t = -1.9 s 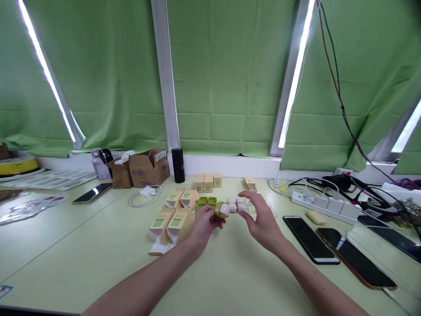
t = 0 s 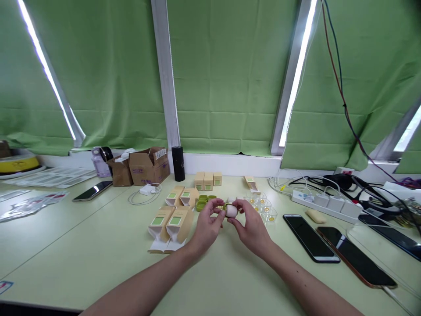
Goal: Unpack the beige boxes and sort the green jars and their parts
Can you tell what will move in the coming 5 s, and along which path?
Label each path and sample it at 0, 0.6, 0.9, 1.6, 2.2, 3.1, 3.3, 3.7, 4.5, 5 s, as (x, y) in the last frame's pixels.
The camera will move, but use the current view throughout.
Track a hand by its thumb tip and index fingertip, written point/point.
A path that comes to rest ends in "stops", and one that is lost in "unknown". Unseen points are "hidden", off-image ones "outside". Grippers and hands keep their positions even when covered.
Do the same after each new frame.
left hand: (227, 210)/(223, 204) (230, 214)/(229, 205) (229, 214)/(229, 205) (227, 213)/(230, 206) (226, 211)/(231, 207) (225, 216)/(224, 203) (225, 216)/(225, 210) (224, 221)/(225, 205) (226, 216)/(230, 205) (224, 214)/(231, 206)

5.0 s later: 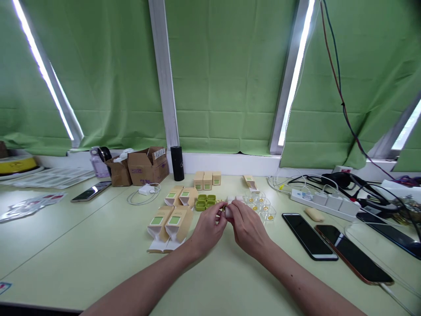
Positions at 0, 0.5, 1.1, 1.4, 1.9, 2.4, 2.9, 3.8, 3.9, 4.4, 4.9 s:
small white jar: (229, 212) (232, 210) (234, 205) (239, 203) (241, 202) (242, 202) (247, 198) (242, 211) stops
left hand: (222, 213)/(229, 205) (226, 214)/(230, 206) (228, 217)/(226, 203) (226, 215)/(224, 202) (222, 212)/(220, 199) stops
right hand: (235, 216)/(225, 205) (235, 215)/(228, 205) (237, 204)/(233, 203) (245, 199)/(239, 203) (247, 198)/(238, 200) (240, 206)/(240, 195) (244, 203)/(249, 189) (250, 214)/(244, 213) (250, 214)/(243, 212) (251, 213)/(243, 205) (237, 219)/(233, 206)

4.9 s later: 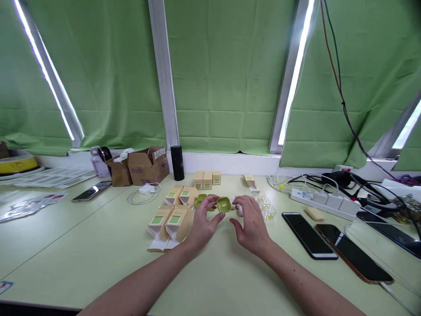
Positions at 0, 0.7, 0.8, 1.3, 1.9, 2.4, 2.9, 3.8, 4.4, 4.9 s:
green square jar lid: (224, 205) (231, 209) (232, 210) (232, 209) (233, 210) (232, 211) (231, 213) stops
small gold ring handle: hidden (235, 214) (235, 214) (227, 209) (226, 210) (225, 211) (223, 213) hidden hidden hidden
left hand: (225, 212)/(219, 199) (226, 210)/(230, 213) (226, 210)/(232, 213) (225, 210)/(224, 202) (226, 213)/(227, 209) (225, 213)/(225, 212) (224, 213)/(224, 215) (228, 214)/(225, 202) (229, 218)/(227, 202) (228, 219)/(227, 205)

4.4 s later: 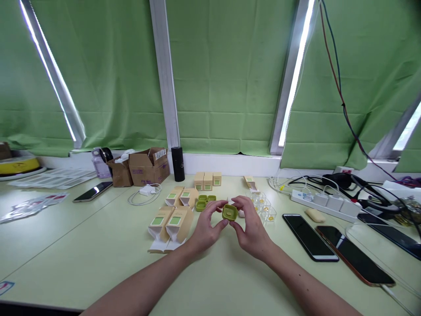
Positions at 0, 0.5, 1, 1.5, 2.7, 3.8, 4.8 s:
green square jar lid: (230, 212) (229, 213) (229, 217) (229, 216) (228, 212) (211, 198) (212, 198)
left hand: (229, 219)/(228, 203) (228, 220)/(228, 207) (229, 224)/(232, 211) (229, 222)/(232, 209) (226, 219)/(228, 206) (211, 203)/(207, 192) (212, 202)/(209, 194)
right hand: (235, 221)/(231, 203) (237, 215)/(231, 209) (238, 215)/(231, 217) (239, 214)/(234, 219) (237, 215)/(232, 220) (225, 212)/(224, 215) (221, 234)/(220, 231)

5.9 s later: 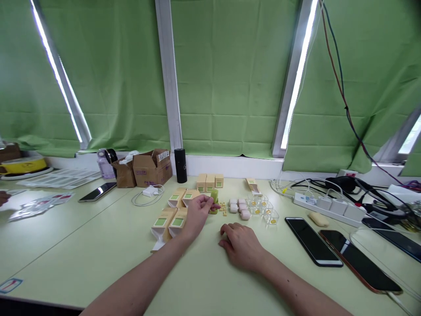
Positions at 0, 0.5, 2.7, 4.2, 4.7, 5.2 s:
green square jar lid: (214, 196) (216, 218) (214, 214) stops
beige box with green label: (219, 181) (219, 181) (219, 181) (219, 181) (224, 183) (234, 185)
left hand: (216, 197)/(214, 206) (215, 220)/(212, 230) (214, 220)/(212, 225) unknown
right hand: (224, 241)/(223, 238) (224, 241)/(223, 237) (225, 242)/(223, 238) (226, 242)/(223, 236) (226, 242)/(224, 237) (244, 212)/(243, 210)

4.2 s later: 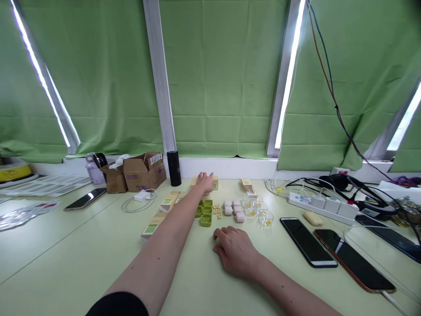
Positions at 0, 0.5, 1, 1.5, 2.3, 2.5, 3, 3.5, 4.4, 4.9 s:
beige box with green label: (215, 183) (218, 185) (226, 189) (224, 235) (223, 235) (225, 233) (225, 233) (225, 232) (219, 225) (220, 227)
right hand: (218, 248)/(216, 243) (218, 249)/(216, 243) (236, 217)/(236, 214) (242, 216)/(241, 214) (238, 236)/(236, 231) (240, 227)/(239, 223) (242, 226)/(237, 221) (241, 227)/(237, 218) (230, 237)/(231, 218) (230, 236)/(232, 219)

